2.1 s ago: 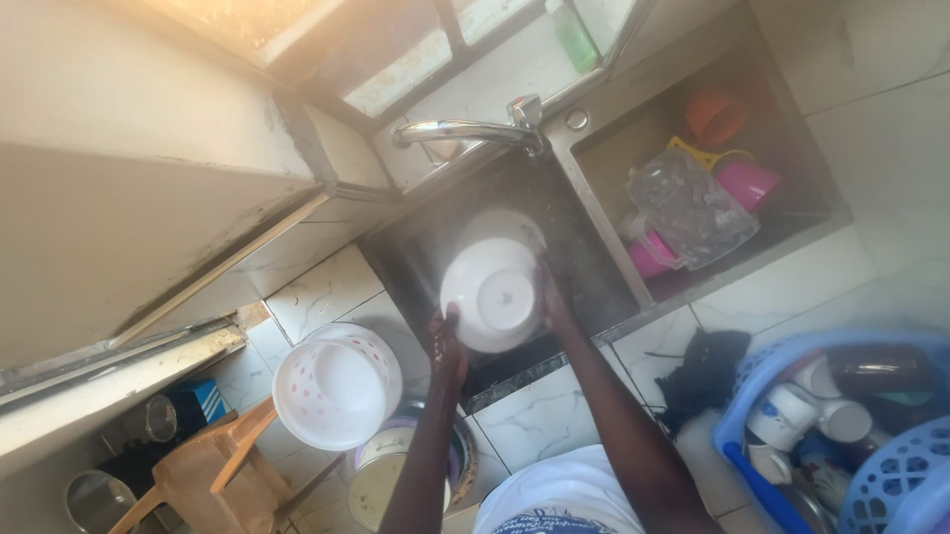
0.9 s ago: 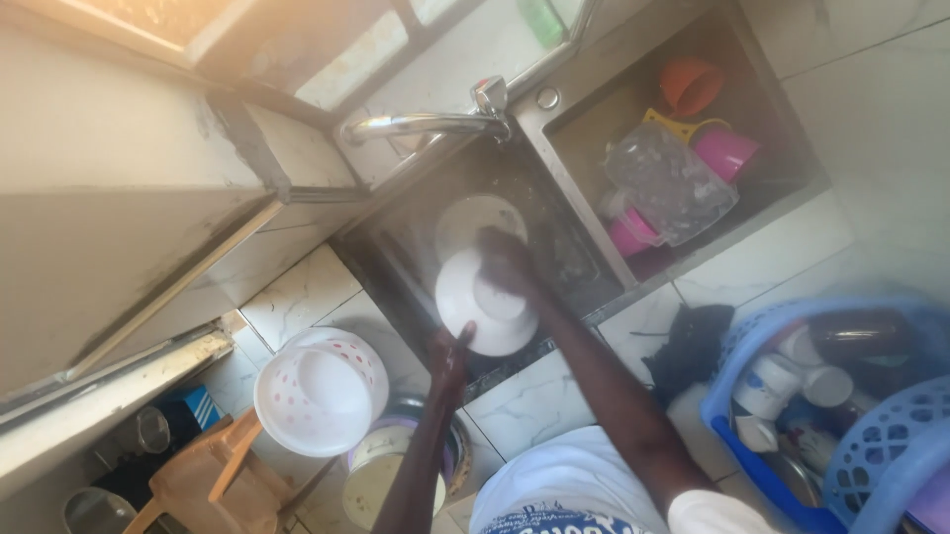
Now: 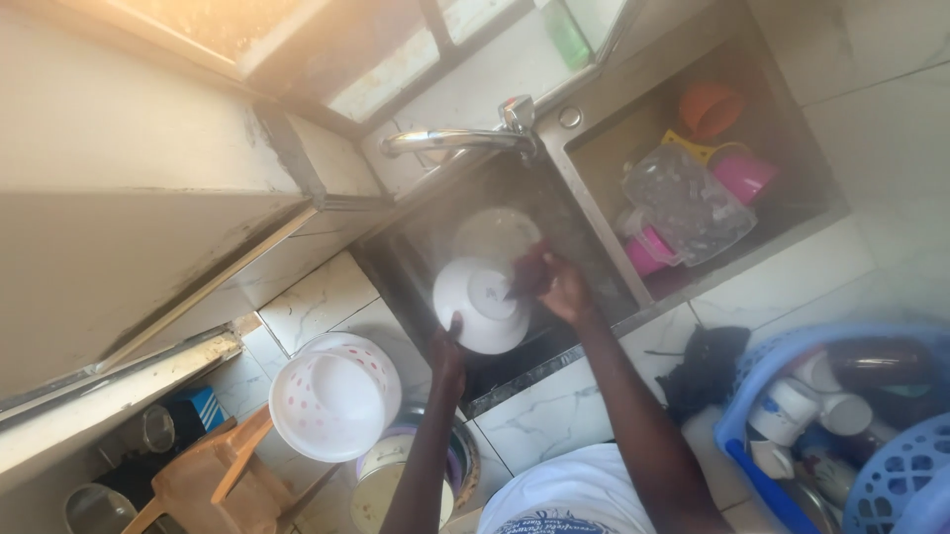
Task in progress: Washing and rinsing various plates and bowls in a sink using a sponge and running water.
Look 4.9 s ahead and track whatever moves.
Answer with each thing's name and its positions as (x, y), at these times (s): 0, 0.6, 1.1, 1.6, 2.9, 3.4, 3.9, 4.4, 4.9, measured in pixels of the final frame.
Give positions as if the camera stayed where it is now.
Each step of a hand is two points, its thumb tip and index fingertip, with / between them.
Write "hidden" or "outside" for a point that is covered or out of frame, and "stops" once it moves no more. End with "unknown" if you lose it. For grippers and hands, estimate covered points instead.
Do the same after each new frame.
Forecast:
white bowl with red flowers: (481, 306) (492, 275) (484, 277) (507, 278) (491, 285) (509, 275) (501, 300) (494, 302) (475, 316)
purple scouring sponge: (530, 271) (436, 321) hidden hidden (509, 273) (455, 308) (504, 257) (514, 248) (560, 254)
left hand: (460, 302)/(459, 306) (423, 315)/(418, 296) (474, 335)/(482, 311) (445, 309)/(468, 282) (458, 309)/(467, 290) (444, 329)/(441, 304) (499, 324)/(475, 306) (493, 327)/(461, 313) (451, 346)/(435, 320)
right hand: (546, 249)/(530, 246) (434, 327)/(431, 308) (510, 316)/(500, 272) (535, 281)/(542, 271) (525, 261)/(498, 249) (463, 290)/(449, 278) (487, 271)/(494, 258) (521, 237)/(508, 235) (572, 243)/(565, 220)

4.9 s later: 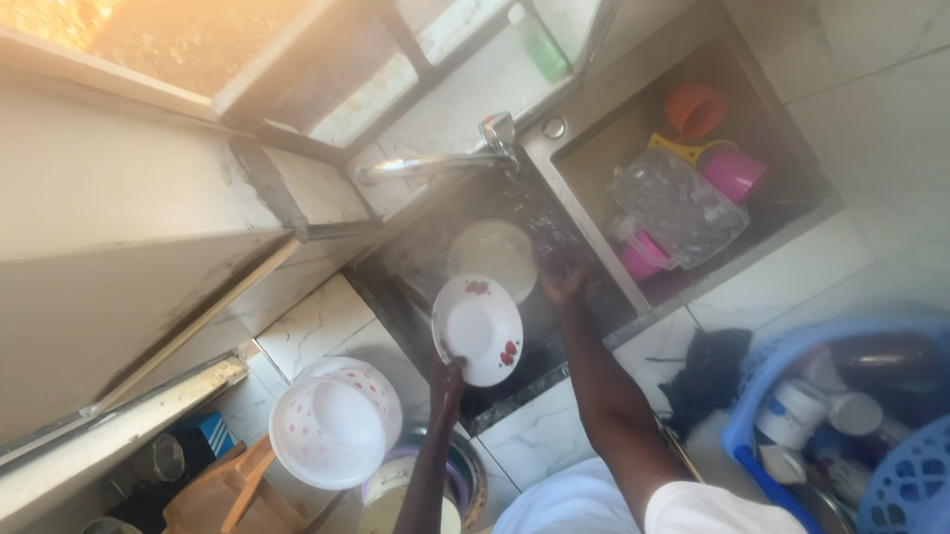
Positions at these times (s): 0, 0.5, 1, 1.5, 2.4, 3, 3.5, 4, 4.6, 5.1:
white bowl with red flowers: (478, 329) (495, 280) (482, 283) (456, 285) (617, 158) (616, 175) stops
purple scouring sponge: (558, 264) (427, 323) (434, 330) (523, 352) (534, 348) (487, 301) (502, 339) (499, 346) (488, 348) (472, 350)
beige bar of soap: (417, 178) (417, 178) (417, 178) (417, 178) (417, 178) (417, 178) (405, 161) (548, 314) (488, 339) (481, 339)
left hand: (456, 361)/(438, 335) (471, 317)/(465, 304) (430, 328)/(432, 331) (458, 313)/(436, 282) (592, 178)/(580, 158) (480, 301)/(465, 271) (522, 332)/(520, 327) (525, 336)/(521, 333) (485, 323)/(497, 320) (451, 325)/(473, 316)
right hand: (570, 253)/(561, 230) (437, 315)/(430, 293) (411, 334)/(416, 347) (509, 343)/(507, 341) (523, 351)/(526, 346) (479, 269)/(481, 261) (406, 171)/(410, 168) (540, 319)/(542, 304) (479, 332)/(481, 317) (483, 297)/(480, 294)

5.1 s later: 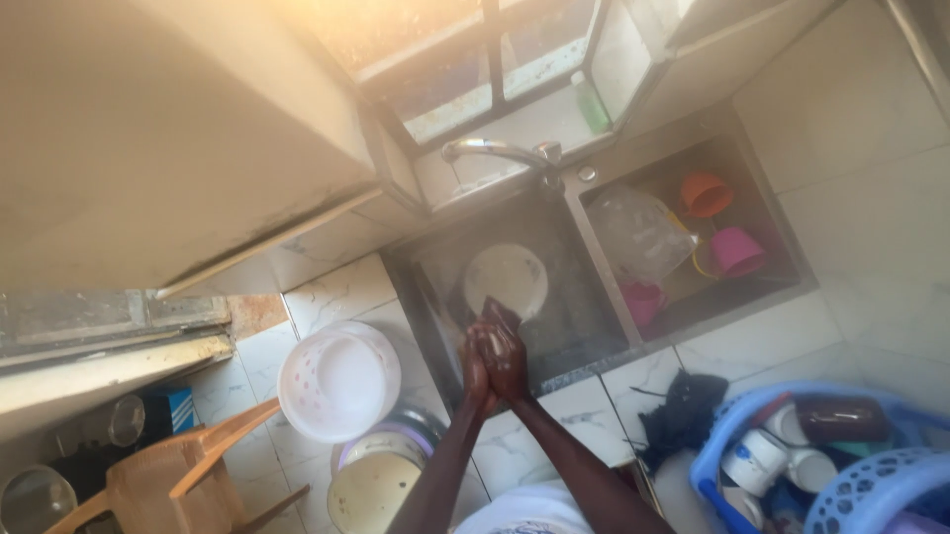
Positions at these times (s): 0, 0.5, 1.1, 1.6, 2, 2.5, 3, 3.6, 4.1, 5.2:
white bowl with blue flowers: (506, 282) (506, 282) (506, 282) (506, 282) (506, 282) (506, 282) (514, 299) (521, 304) (526, 306) (495, 313)
purple scouring sponge: (487, 349) (504, 336) (491, 342) (483, 337) (478, 307) (496, 317) (519, 276) (516, 282) (514, 282) (475, 276)
beige bar of soap: (497, 341) (533, 326) (501, 320) (491, 315) (475, 189) (465, 173) stops
left hand: (471, 325)/(490, 324) (480, 343)/(482, 328) (477, 321)/(496, 316) (465, 315)/(488, 311) (446, 292)/(470, 290) (483, 300)/(484, 303) (474, 299)/(464, 292) (490, 310)/(469, 306) (479, 299)/(487, 301) (465, 315)/(456, 293)
right hand: (505, 307)/(502, 304) (518, 306)/(501, 304) (499, 305)/(496, 292) (480, 309)/(473, 300) (462, 216)/(456, 199) (504, 317)/(495, 287) (523, 297)/(538, 272) (550, 284)/(562, 271) (496, 308)/(499, 278) (482, 293)/(459, 283)

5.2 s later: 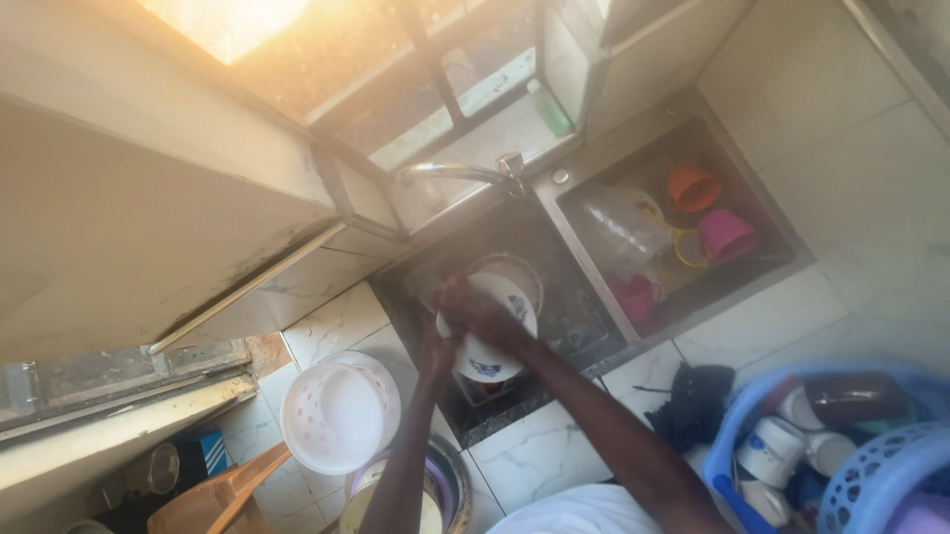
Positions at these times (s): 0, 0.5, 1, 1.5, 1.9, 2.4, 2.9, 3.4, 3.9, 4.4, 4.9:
white bowl with blue flowers: (488, 326) (483, 312) (465, 320) (473, 325) (494, 340) (498, 353) (479, 335) (466, 350) (450, 345) (470, 310) (470, 320)
purple scouring sponge: (456, 294) (501, 334) (488, 324) (462, 331) (462, 337) (453, 337) (488, 308) (507, 292) (510, 300) (444, 313) (468, 332)
left hand: (457, 333)/(448, 311) (456, 323)/(437, 326) (423, 300)/(421, 298) (436, 321)/(421, 308) (481, 348)/(472, 327) (465, 352)/(466, 340) (427, 321)/(444, 320) (434, 338)/(414, 340) (428, 353)/(404, 344) (422, 299)/(416, 302) (427, 290)/(414, 297)
right hand: (469, 309)/(444, 302) (493, 318)/(500, 314) (471, 329)/(481, 293) (460, 349)/(453, 326) (454, 330)/(446, 319) (452, 339)/(446, 331) (467, 333)/(470, 314) (488, 294)/(490, 292) (506, 307)/(508, 310) (435, 335)/(424, 321) (447, 377)/(445, 322)

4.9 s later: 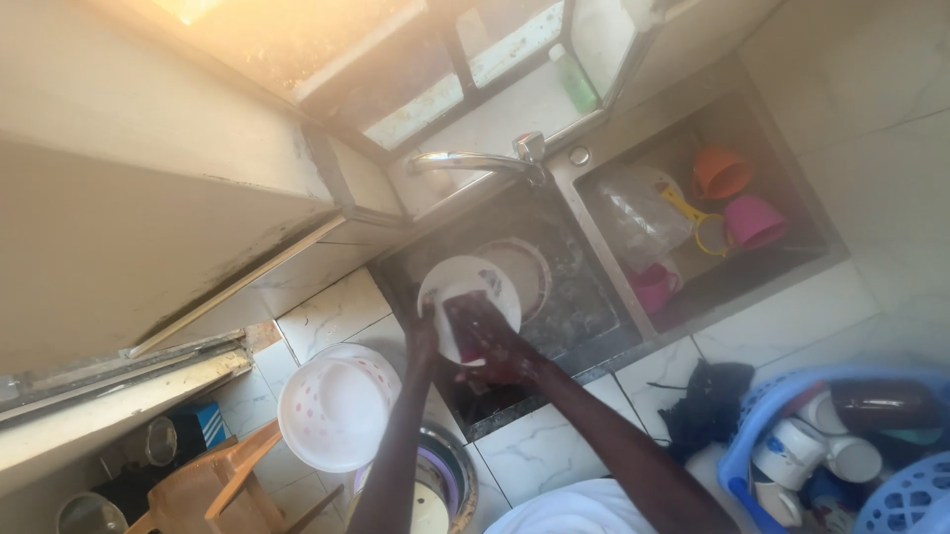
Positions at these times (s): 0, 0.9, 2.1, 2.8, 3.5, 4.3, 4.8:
white bowl with blue flowers: (469, 309) (499, 304) (495, 306) (501, 302) (498, 283) (501, 308) (482, 310)
purple scouring sponge: (469, 326) (574, 301) (524, 285) (564, 284) (507, 298) (552, 325) (480, 337)
left hand: (424, 277)/(409, 283) (465, 300)/(477, 307) (461, 315)/(466, 309) (483, 330)/(483, 331) (478, 295)/(482, 308) (454, 344)/(468, 313) (453, 319)/(458, 314)
right hand: (445, 369)/(443, 312) (573, 283)/(560, 271) (508, 281)/(507, 258) (564, 266)/(557, 259) (511, 272)/(506, 277) (517, 310)/(510, 294) (481, 351)/(463, 325)

